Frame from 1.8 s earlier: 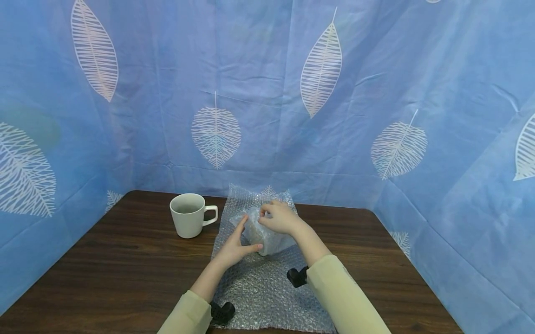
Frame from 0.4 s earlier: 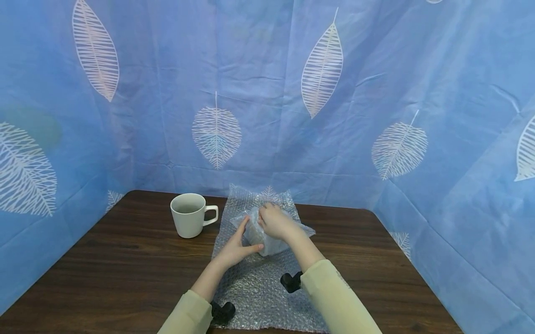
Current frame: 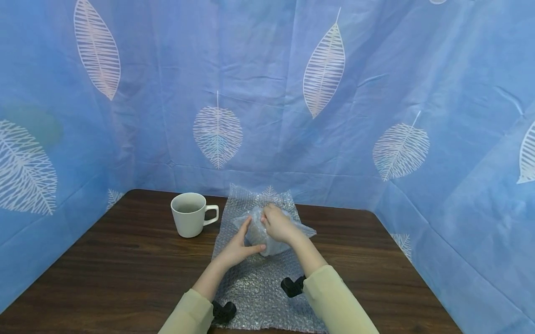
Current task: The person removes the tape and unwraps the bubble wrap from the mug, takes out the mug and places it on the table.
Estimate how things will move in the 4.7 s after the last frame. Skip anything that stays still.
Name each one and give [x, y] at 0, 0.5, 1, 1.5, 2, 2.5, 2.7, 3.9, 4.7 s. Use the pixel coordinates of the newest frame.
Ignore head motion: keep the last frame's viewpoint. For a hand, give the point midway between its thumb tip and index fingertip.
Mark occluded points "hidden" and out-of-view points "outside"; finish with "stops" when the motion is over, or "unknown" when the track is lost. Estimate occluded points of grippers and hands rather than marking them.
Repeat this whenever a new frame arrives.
right hand: [267, 222] [268, 219] [270, 217] [265, 219] [262, 224] [260, 220] [259, 223] [277, 211] [305, 216]

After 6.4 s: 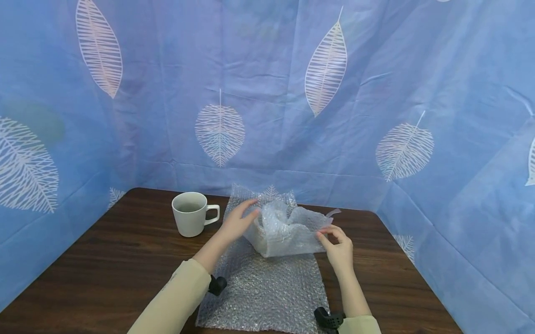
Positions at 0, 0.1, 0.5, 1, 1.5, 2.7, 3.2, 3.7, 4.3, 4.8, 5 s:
bubble wrap sheet: [283, 230] [283, 230] [283, 230] [284, 231] [284, 233] [279, 240] [279, 244] [278, 245] [275, 248] [273, 251] [273, 253]
clear tape strip: [334, 212] [334, 212] [329, 210] hidden hidden hidden hidden hidden hidden [357, 244] [357, 244]
left hand: [266, 205] [271, 203] [281, 205] [281, 213] [277, 219] [264, 242] [262, 251] [253, 257] [249, 270] [246, 275] [245, 280]
right hand: [324, 233] [323, 233] [317, 225] [321, 221] [321, 220] [302, 219] [300, 215] [303, 213] [303, 215] [311, 222] [311, 229]

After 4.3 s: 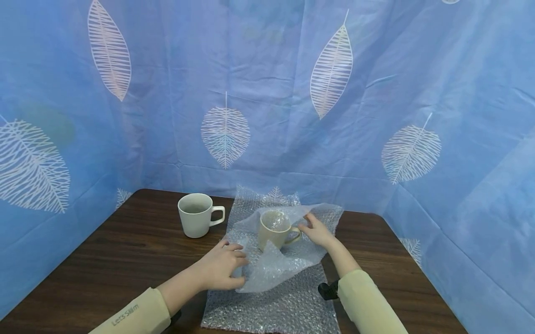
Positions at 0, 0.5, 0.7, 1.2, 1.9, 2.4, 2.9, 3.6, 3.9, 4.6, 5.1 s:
bubble wrap sheet: [280, 250] [279, 253] [278, 254] [276, 255] [274, 254] [272, 254] [269, 256] [267, 257] stops
bubble wrap sheet: [270, 305] [270, 305] [270, 305] [270, 305] [263, 306] [260, 305] [258, 309] [266, 314] [288, 320] stops
left hand: [254, 271] [252, 276] [251, 281] [249, 285] [239, 270] [232, 266] [228, 267] [225, 274] [227, 276] [243, 288] [241, 293]
right hand: [308, 217] [316, 223] [316, 231] [314, 243] [319, 246] [321, 237] [323, 234] [321, 239] [314, 234] stops

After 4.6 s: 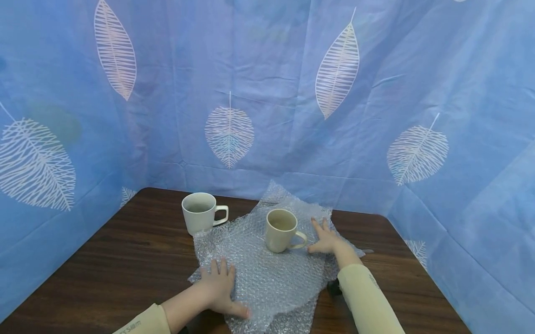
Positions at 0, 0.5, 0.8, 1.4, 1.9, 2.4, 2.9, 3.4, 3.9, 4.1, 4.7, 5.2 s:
right hand: [316, 234] [319, 236] [320, 239] [320, 244] [325, 255] [328, 263] unknown

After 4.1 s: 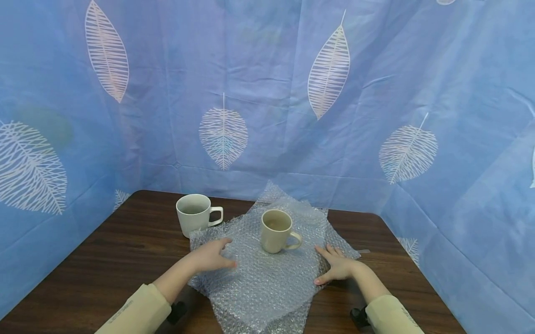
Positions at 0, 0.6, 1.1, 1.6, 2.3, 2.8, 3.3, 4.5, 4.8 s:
left hand: [241, 252] [253, 232] [263, 225] [269, 223] [274, 225] [277, 225] [279, 226] [284, 225] [284, 220]

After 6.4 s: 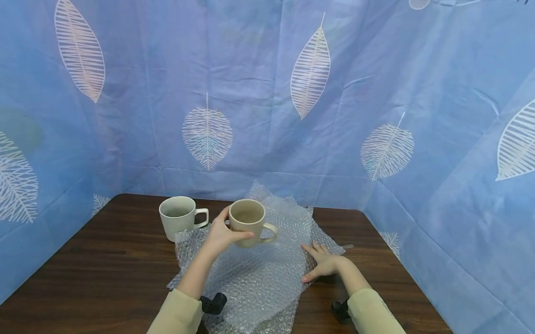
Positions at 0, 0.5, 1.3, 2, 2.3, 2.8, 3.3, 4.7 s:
beige mug: [247, 223] [241, 221] [226, 212] [206, 206] [195, 204] [180, 203] [165, 203] [125, 208]
left hand: [252, 218] [246, 216] [232, 208] [209, 201] [198, 199] [185, 198] [167, 197] [127, 202]

